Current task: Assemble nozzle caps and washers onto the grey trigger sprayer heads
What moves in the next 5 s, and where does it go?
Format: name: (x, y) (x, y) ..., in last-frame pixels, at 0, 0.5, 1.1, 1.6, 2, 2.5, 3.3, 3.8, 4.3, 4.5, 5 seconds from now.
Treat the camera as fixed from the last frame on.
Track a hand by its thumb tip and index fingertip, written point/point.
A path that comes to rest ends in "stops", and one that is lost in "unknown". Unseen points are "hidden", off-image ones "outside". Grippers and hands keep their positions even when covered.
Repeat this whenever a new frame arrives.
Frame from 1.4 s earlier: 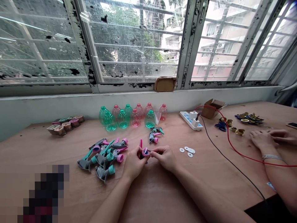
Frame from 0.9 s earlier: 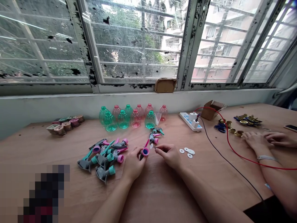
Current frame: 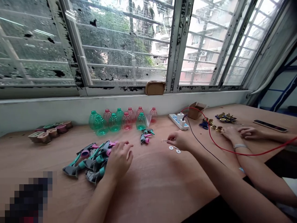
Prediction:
grey sprayer head with pink collar: (144, 139) (144, 139) (145, 140) (138, 154) (133, 156) (133, 157) (134, 157) (134, 158) (134, 156) stops
thin metal tweezers: (166, 141) (177, 142) hidden hidden hidden (142, 154) (142, 155) (142, 157) (142, 156) (141, 154) (140, 152)
white washer: (162, 141) (175, 146) hidden hidden hidden hidden hidden hidden hidden hidden hidden
left hand: (130, 151)/(132, 147) (142, 163)/(144, 162) (140, 162)/(143, 159) (136, 160)/(136, 145) (136, 160)/(139, 151) (135, 159)/(139, 153) (137, 160)/(139, 152) (137, 161)/(141, 155) (137, 161)/(140, 153) (137, 158)/(139, 151) (138, 159)/(142, 150)
right hand: (168, 141)/(168, 142) (180, 141)/(181, 142) (146, 144)/(147, 139) (142, 158)/(137, 150) (140, 159)/(137, 151) (142, 155)/(141, 155) (143, 154)/(143, 156) (144, 156)/(143, 158) (143, 156)/(142, 157) (142, 155)/(141, 155) (140, 154)/(138, 155)

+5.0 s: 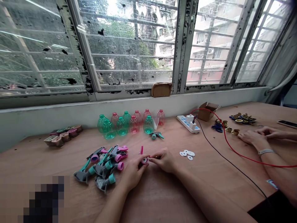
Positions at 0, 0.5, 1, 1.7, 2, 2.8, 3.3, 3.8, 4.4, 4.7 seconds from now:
grey sprayer head with pink collar: (143, 160) (142, 161) (142, 161) (104, 151) (101, 153) (95, 162) stops
grey sprayer head with teal collar: (156, 136) (156, 136) (156, 136) (156, 136) (156, 136) (156, 136) (156, 136) (157, 135) (145, 164) (143, 163)
thin metal tweezers: (149, 157) (149, 158) (149, 158) (153, 153) (152, 154) (187, 144) (173, 140) (166, 144) (157, 149) (152, 152)
white washer: (145, 160) (144, 160) (145, 159) (148, 153) (147, 154) (185, 151) (185, 151) hidden hidden hidden
left hand: (147, 164)/(151, 155) (147, 164)/(150, 154) (146, 163)/(145, 153) (111, 153)/(111, 149) (107, 155)/(106, 152) (145, 163)/(147, 160) (146, 165)/(148, 161) (145, 166)/(147, 162) (143, 170)/(151, 160) (144, 168)/(149, 162)
right hand: (149, 159)/(147, 160) (148, 160)/(146, 160) (149, 160)/(147, 159) (153, 155)/(150, 153) (152, 156)/(149, 155) (189, 146)/(188, 146) (180, 145)/(178, 142) (161, 137)/(163, 137) (152, 152)/(152, 155) (153, 155)/(150, 148)

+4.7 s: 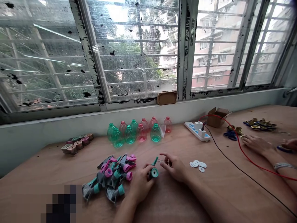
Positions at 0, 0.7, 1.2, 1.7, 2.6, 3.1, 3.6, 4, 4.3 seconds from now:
thin metal tweezers: (161, 160) (162, 168) (161, 167) (162, 172) (159, 171) (158, 169) (160, 169) (158, 170) (159, 172)
left hand: (154, 178)/(158, 172) (155, 178)/(158, 173) (153, 176)/(156, 172) (153, 177)/(158, 175) (155, 173)/(155, 174) (155, 172)/(155, 173) (153, 172)/(153, 172) (153, 172)/(151, 173) (154, 174)/(153, 175)
right hand: (162, 164)/(159, 156) (162, 171)/(161, 172) (163, 168)/(163, 169) (163, 175)/(165, 177) (159, 172)/(160, 173) (159, 170)/(160, 172) (161, 169)/(165, 173) (161, 170)/(165, 173) (161, 172)/(164, 175)

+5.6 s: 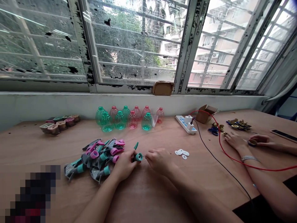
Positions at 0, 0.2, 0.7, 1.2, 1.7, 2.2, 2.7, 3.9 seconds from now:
grey sprayer head with teal collar: (137, 157) (139, 160) (140, 161) (141, 161) (142, 162) (141, 160) (141, 162) (141, 163)
thin metal tweezers: (145, 157) (147, 159) (148, 160) stops
left hand: (139, 162)/(139, 160) (139, 164)/(141, 162) (141, 165)/(143, 164) (141, 166)/(144, 164) (142, 167)/(146, 165) (141, 164)/(145, 161) (141, 166)/(144, 164) (141, 166)/(146, 163)
right hand: (147, 157)/(149, 161) (149, 159)/(152, 162) (149, 161)/(148, 162) (151, 161)/(150, 164) (150, 162)/(147, 164) (149, 160)/(147, 161) (151, 161)/(149, 163) (151, 162)/(149, 164)

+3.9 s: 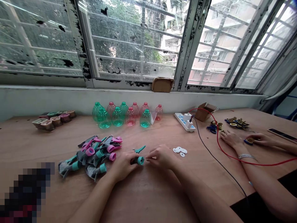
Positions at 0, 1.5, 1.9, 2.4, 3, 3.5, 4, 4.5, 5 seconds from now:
thin metal tweezers: (147, 158) (148, 157) (148, 159) (145, 157) (146, 152) (146, 154) (146, 155) (146, 155) (145, 158)
left hand: (138, 164)/(143, 160) (139, 163)/(143, 161) (140, 163)/(144, 162) (138, 160)/(142, 158) (139, 157)/(140, 156) (137, 159)/(141, 157) (137, 160)/(140, 159) (139, 162)/(141, 161) (136, 164)/(139, 164)
right hand: (148, 160)/(146, 161) (149, 159)/(148, 161) (148, 161)/(145, 162) (145, 159)/(142, 160) (147, 152)/(145, 152) (147, 155)/(145, 156) (147, 156)/(145, 158) (148, 158)/(145, 159) (147, 159)/(143, 160)

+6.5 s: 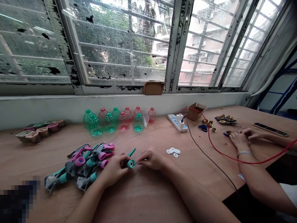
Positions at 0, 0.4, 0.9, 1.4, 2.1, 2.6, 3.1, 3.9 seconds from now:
grey sprayer head with teal collar: (129, 164) (131, 163) (130, 161) (134, 166) (136, 168) (137, 173) (136, 169) (133, 160)
thin metal tweezers: (138, 163) (138, 159) (137, 158) (141, 162) (143, 164) (144, 169) (144, 166) (139, 158)
left hand: (131, 168)/(133, 165) (130, 166)/(135, 161) (133, 164)/(134, 164) (134, 170)/(139, 168) (138, 172)/(138, 175) (137, 176)/(140, 179) (138, 174)/(140, 174) (136, 164)/(139, 156)
right hand: (138, 164)/(135, 164) (139, 160)/(140, 162) (139, 159)/(139, 161) (142, 162)/(143, 164) (145, 164)/(147, 167) (147, 168)/(144, 170) (145, 167)/(142, 168) (138, 160)/(135, 159)

